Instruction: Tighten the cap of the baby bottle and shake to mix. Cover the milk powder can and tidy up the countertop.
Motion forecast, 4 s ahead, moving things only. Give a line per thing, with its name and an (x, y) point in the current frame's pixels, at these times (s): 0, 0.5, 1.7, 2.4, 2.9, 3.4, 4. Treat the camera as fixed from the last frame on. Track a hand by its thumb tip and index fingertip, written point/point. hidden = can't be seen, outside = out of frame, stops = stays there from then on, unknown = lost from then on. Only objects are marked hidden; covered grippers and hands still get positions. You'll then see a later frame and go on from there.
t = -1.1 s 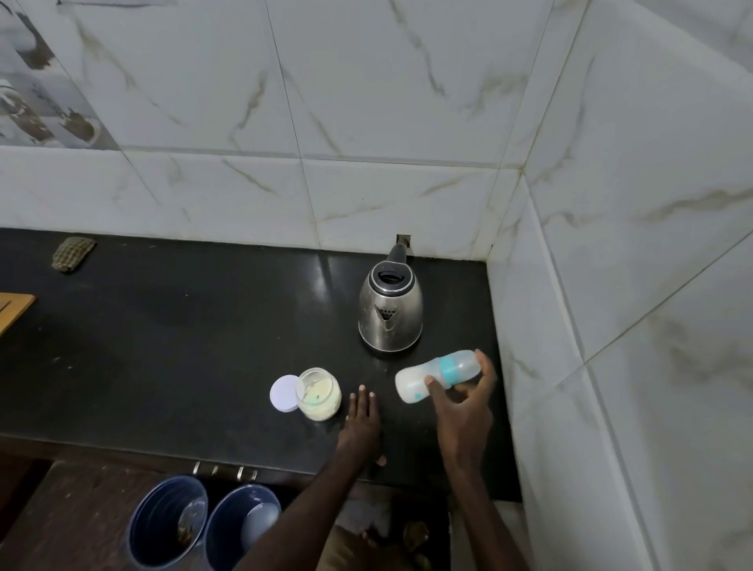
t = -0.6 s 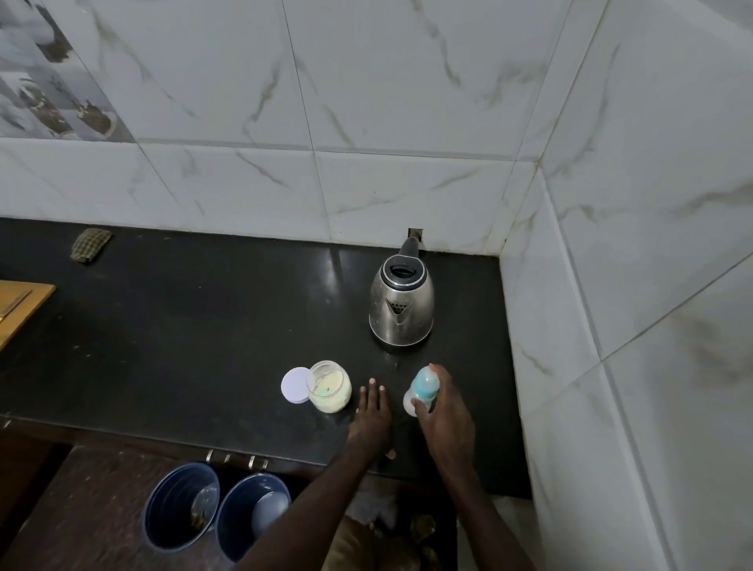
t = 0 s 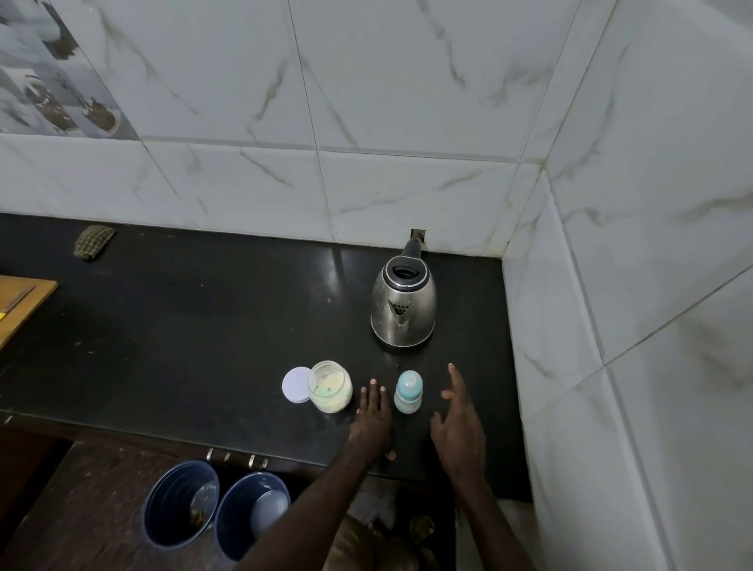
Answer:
baby bottle with blue collar: (408, 392) (409, 392) (416, 349) stops
left hand: (388, 450)/(377, 385) (391, 455)/(377, 385) (389, 454)/(378, 385) (389, 455)/(378, 386) (392, 457)/(379, 386) (393, 456)/(379, 384) (380, 444)/(383, 412)
right hand: (435, 418)/(452, 366) (411, 410)/(414, 370) (406, 356)/(431, 333) (406, 357)/(431, 335) (407, 356)/(431, 334) (407, 357)/(429, 335) (402, 374)/(427, 357)

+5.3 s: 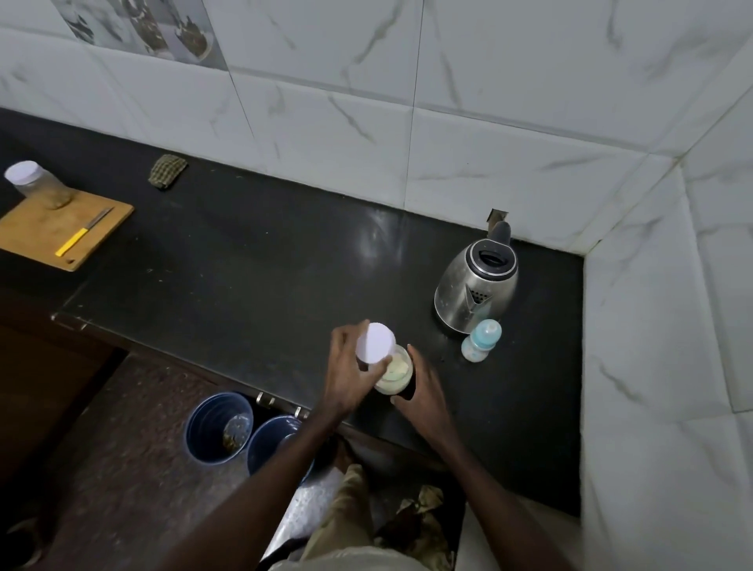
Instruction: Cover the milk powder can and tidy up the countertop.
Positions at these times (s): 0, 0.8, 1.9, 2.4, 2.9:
round white jar lid: (375, 343) (386, 363) (381, 365) (383, 364) (386, 354)
left hand: (387, 360)/(366, 323) (405, 385)/(367, 335) (407, 389)/(377, 344) (409, 387)/(380, 344) (404, 366)/(383, 340)
right hand: (394, 400)/(409, 350) (384, 382)/(381, 344) (377, 373)/(377, 346) (376, 358)/(396, 341) (390, 362)/(399, 346)

